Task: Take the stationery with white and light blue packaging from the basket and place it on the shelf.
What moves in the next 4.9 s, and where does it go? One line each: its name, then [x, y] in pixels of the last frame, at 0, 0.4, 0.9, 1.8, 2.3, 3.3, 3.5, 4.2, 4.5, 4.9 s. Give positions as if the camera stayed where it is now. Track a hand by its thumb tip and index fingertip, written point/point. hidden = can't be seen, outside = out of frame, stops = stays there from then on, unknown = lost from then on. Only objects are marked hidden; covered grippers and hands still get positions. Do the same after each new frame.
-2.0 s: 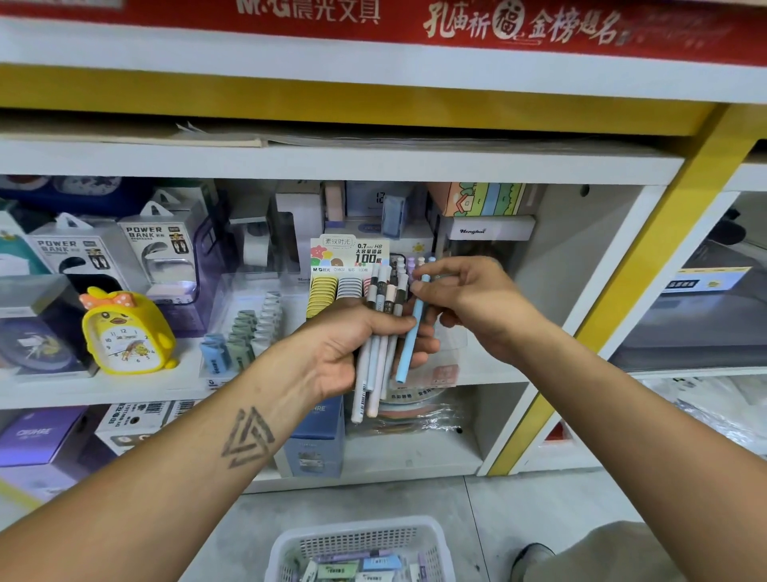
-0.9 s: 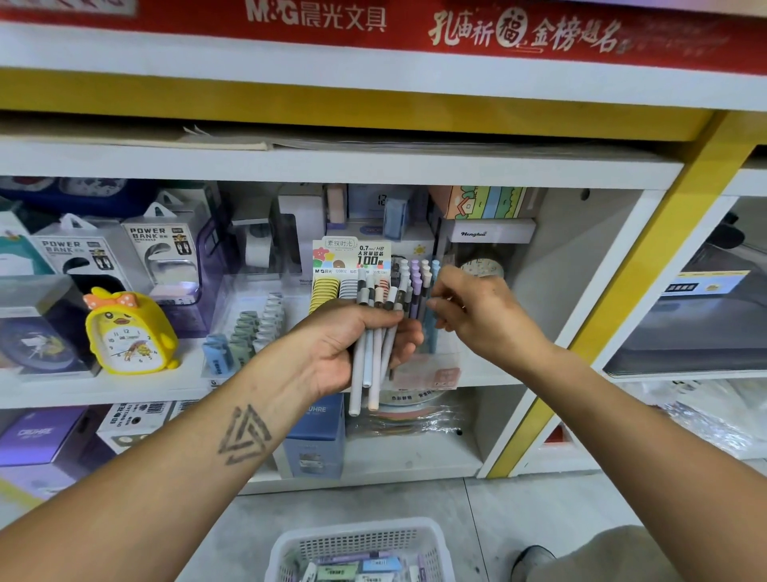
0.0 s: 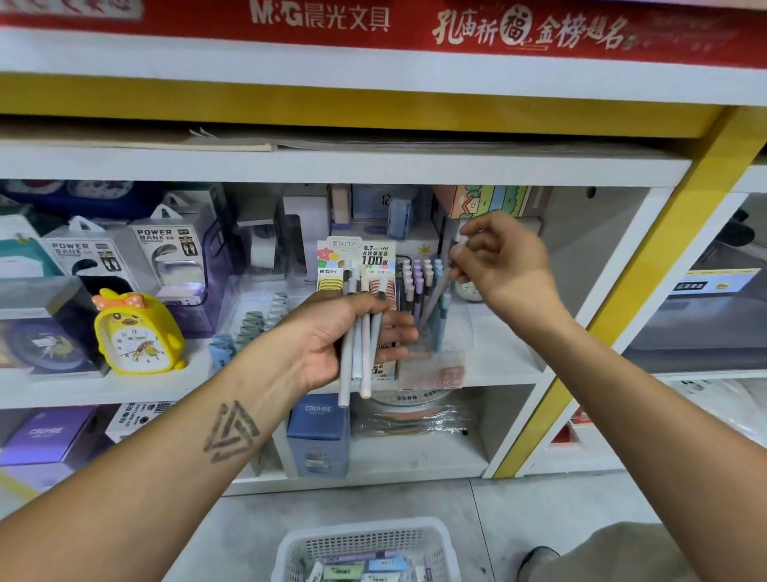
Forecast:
bunch of white and pastel pens: [360, 338] [343, 340] [346, 342] [364, 347] [366, 350] [371, 351] [368, 349] [372, 351] [355, 342] [354, 345]
grey pen: [440, 283] [416, 313] [409, 321] hidden hidden hidden hidden hidden hidden hidden
pale blue pen: hidden hidden hidden [447, 298] [461, 291] hidden hidden hidden hidden hidden
pale pink pen: hidden hidden hidden hidden hidden hidden hidden [400, 352] [447, 301] [434, 307]
left hand: [389, 312]/[398, 316] [374, 311]/[380, 313] [377, 316]/[385, 321] [389, 322]/[404, 323] [397, 329]/[408, 326] [403, 333]/[413, 328] [403, 331]/[411, 329] [413, 328]/[430, 328] [387, 313]/[402, 314] [379, 318]/[390, 317]
right hand: [456, 255]/[459, 242] [423, 287]/[427, 279] [417, 300]/[417, 301] [472, 243]/[466, 241] [474, 251]/[469, 249] [468, 281]/[449, 258] [460, 261]/[446, 248] [412, 301]/[410, 292] [459, 254]/[456, 252] [438, 278]/[440, 273]

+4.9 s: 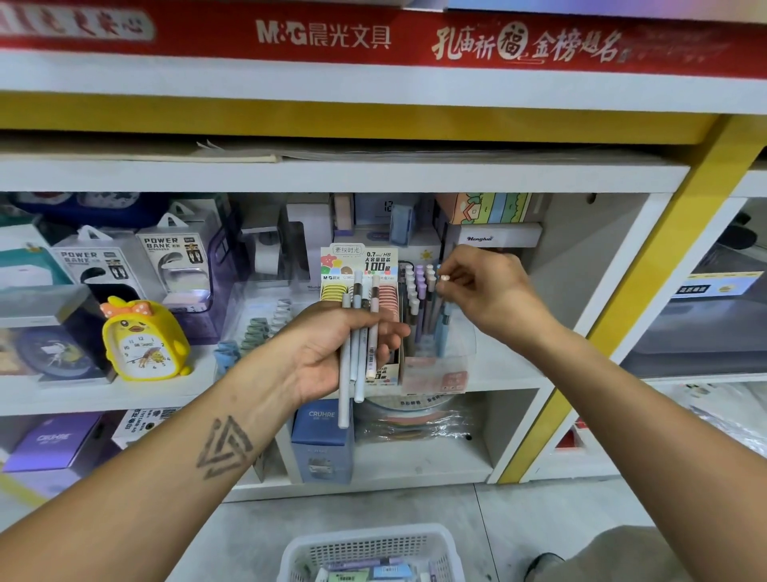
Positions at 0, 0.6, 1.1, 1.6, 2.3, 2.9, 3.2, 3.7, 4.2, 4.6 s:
bunch of white and pastel pens: [357, 350] [368, 356] [368, 362] [356, 358] [374, 361] [376, 359] [378, 361] [380, 361] [382, 379] [368, 383]
pale pink pen: hidden [386, 337] [404, 330] [429, 317] hidden hidden hidden hidden hidden hidden
pale blue pen: hidden hidden hidden hidden [392, 331] [464, 292] [461, 299] hidden hidden hidden
pale blue pen: hidden hidden hidden hidden hidden [387, 335] [390, 338] [392, 339] [405, 346] [462, 298]
left hand: [382, 324]/[393, 323] [400, 330]/[407, 326] [401, 329]/[416, 330] [385, 327]/[400, 326] [418, 337]/[432, 329] [417, 328]/[420, 328] [420, 330]/[425, 332] [412, 331]/[426, 331] [427, 336]/[442, 330] [412, 316]/[429, 336]
right hand: [441, 284]/[442, 278] [433, 289]/[437, 282] [428, 270]/[423, 264] [431, 289]/[435, 281] [413, 281]/[409, 290] [476, 261]/[473, 259] [470, 279]/[469, 279] [468, 284]/[453, 269] [423, 284]/[417, 282] [478, 259]/[470, 254]

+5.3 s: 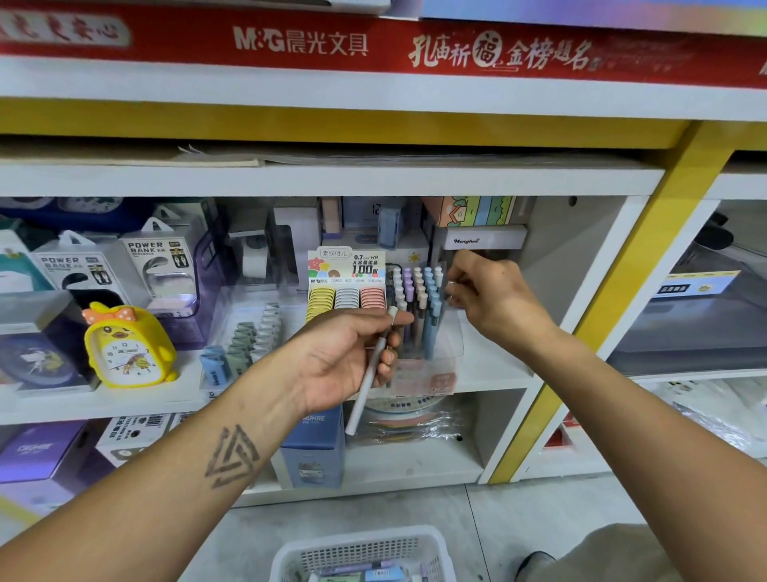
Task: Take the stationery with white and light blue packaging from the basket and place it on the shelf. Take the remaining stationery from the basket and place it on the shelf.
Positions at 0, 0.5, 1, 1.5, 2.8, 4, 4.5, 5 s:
bunch of white and pastel pens: [370, 373] [388, 365] [419, 308] [402, 333] hidden hidden hidden hidden
bunch of pink and purple pens: hidden hidden hidden hidden hidden hidden outside [340, 569]
left hand: [393, 328]/[416, 328] [401, 340]/[417, 324] [356, 324]/[373, 316] [390, 370]/[402, 357] outside outside outside outside/[347, 561]
right hand: [454, 284]/[453, 284] [421, 278]/[413, 277] [435, 265]/[432, 265] [405, 308]/[410, 310] outside/[391, 579] outside outside outside

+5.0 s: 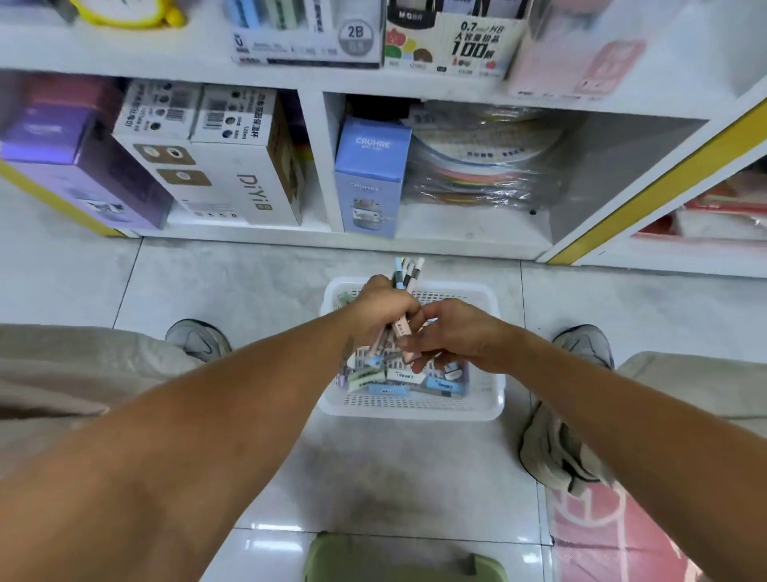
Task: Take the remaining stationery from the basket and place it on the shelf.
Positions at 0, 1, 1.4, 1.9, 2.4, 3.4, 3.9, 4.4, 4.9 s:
bunch of pink and purple pens: [398, 300] outside outside outside outside outside outside outside outside
pink eraser: [404, 337] outside outside outside outside outside stops
light blue eraser: hidden [219, 47] [189, 61] [185, 59] [183, 80] [210, 44] outside outside [453, 17]
left hand: [411, 315]/[404, 296] outside outside outside outside outside outside outside outside
right hand: [399, 343]/[405, 341] outside outside outside outside outside outside outside outside

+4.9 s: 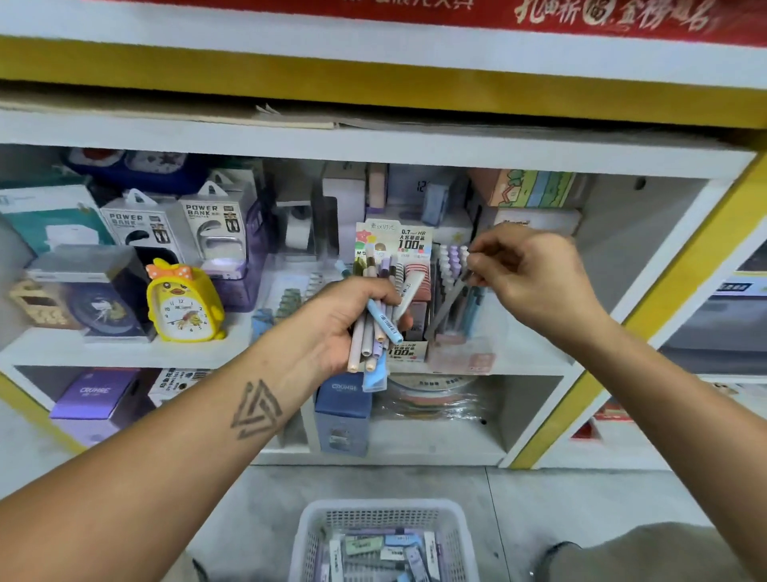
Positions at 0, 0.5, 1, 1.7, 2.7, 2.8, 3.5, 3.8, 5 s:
bunch of pink and purple pens: [368, 322] [371, 329] [385, 330] [343, 309] [313, 306] [311, 303] [226, 314] [222, 312] [257, 311]
grey pen: [451, 299] [450, 317] hidden hidden hidden hidden hidden hidden hidden
white eraser: [407, 295] [412, 304] [426, 313] [396, 300] [441, 270] [428, 264] [329, 295] [314, 258] hidden
blue pen: [376, 313] [379, 321] [395, 328] [348, 301] [321, 293] [319, 290] [235, 304] [231, 301] [268, 295]
light blue eraser: [375, 373] [377, 381] [388, 384] [351, 362] [319, 358] [319, 354] [233, 365] [231, 365] [263, 362]
left hand: [400, 309]/[405, 305] [403, 316]/[410, 313] [419, 315]/[426, 311] [373, 294]/[377, 290] [350, 287]/[343, 288] [350, 286]/[341, 285] [255, 297]/[243, 296] [251, 294]/[240, 293] [300, 273]/[289, 283]
right hand: [474, 257]/[471, 257] [462, 291]/[458, 293] [432, 281]/[435, 286] [398, 324]/[387, 277] [457, 250]/[456, 245] [446, 252]/[447, 243] [335, 275]/[333, 281] [328, 248]/[324, 251] [259, 285]/[298, 276]

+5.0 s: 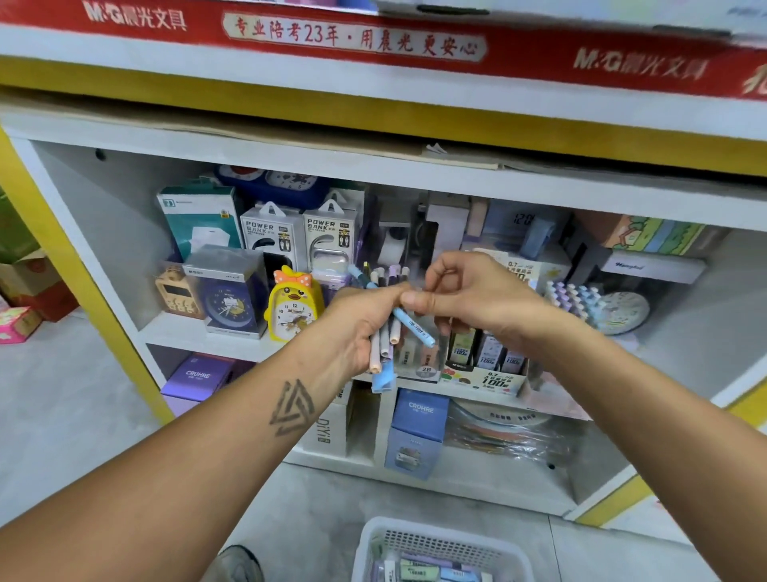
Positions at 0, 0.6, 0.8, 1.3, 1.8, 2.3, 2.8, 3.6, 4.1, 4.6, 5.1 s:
bunch of pink and purple pens: [382, 326] [501, 334] [516, 341] [521, 349] [535, 351] [510, 348] [511, 347] [469, 310] [357, 315] [302, 319] [297, 320]
blue pen: [398, 313] [591, 299] [622, 318] [608, 352] [601, 348] hidden hidden hidden hidden hidden hidden
pale pink pen: hidden [519, 325] [534, 332] [540, 340] [563, 347] [613, 336] [593, 354] hidden hidden hidden hidden
light blue eraser: [383, 376] [508, 388] [521, 395] [525, 402] [537, 412] [519, 402] [526, 398] [527, 326] [454, 325] [379, 305] [372, 316]
left hand: [427, 296]/[414, 304] [561, 322]/[543, 321] [571, 330]/[555, 327] [575, 334]/[560, 333] [595, 336]/[587, 343] [556, 331]/[554, 337] [563, 344]/[556, 341] [497, 297]/[511, 291] [386, 275]/[378, 285] [320, 288]/[325, 292] [317, 290]/[320, 294]
right hand: [402, 304]/[425, 298] [583, 323]/[614, 238] [622, 315]/[640, 258] [618, 328]/[622, 323] [614, 317]/[603, 305] [656, 288]/[654, 280] [595, 330]/[606, 332] [539, 344]/[536, 330] [471, 315]/[465, 306] [390, 294]/[380, 285] [378, 313]/[370, 312]

